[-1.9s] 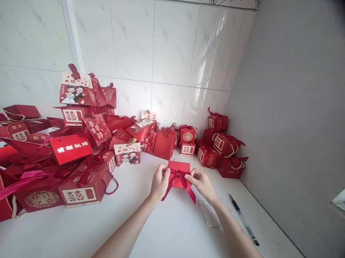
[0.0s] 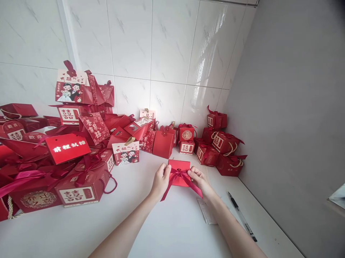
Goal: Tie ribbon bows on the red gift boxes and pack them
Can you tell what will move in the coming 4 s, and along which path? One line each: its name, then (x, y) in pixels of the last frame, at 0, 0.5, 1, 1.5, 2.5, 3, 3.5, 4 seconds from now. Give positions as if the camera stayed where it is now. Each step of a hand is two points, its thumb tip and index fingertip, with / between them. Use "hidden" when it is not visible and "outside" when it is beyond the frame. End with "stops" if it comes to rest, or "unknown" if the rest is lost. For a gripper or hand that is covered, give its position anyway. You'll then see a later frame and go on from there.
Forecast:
small red gift box with ribbon bow: (179, 173) (180, 174) (179, 173) (179, 174) (180, 177) (177, 174) (172, 169) (173, 171)
left hand: (170, 165)/(166, 174) (172, 166)/(165, 175) (171, 165)/(164, 175) (170, 166)/(163, 175) (169, 164)/(174, 161) (179, 172)/(170, 159) (174, 168)/(164, 158) (174, 168)/(165, 159)
right hand: (187, 169)/(192, 177) (188, 169)/(192, 178) (188, 169)/(191, 177) (188, 171)/(193, 178) (189, 167)/(192, 179) (186, 171)/(190, 177) (181, 173)/(185, 179) (180, 188)/(187, 184)

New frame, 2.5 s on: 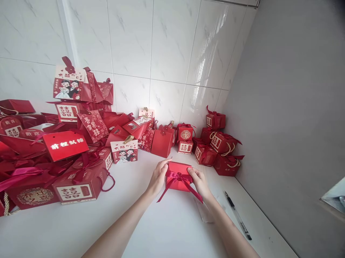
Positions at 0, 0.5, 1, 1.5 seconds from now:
small red gift box with ribbon bow: (178, 176) (175, 173) (170, 169) (172, 170)
left hand: (167, 163)/(172, 160) (177, 171)/(168, 158) (172, 167)/(162, 158) (173, 167)/(164, 158)
right hand: (187, 166)/(189, 178) (184, 170)/(188, 176) (179, 172)/(183, 178) (178, 187)/(185, 183)

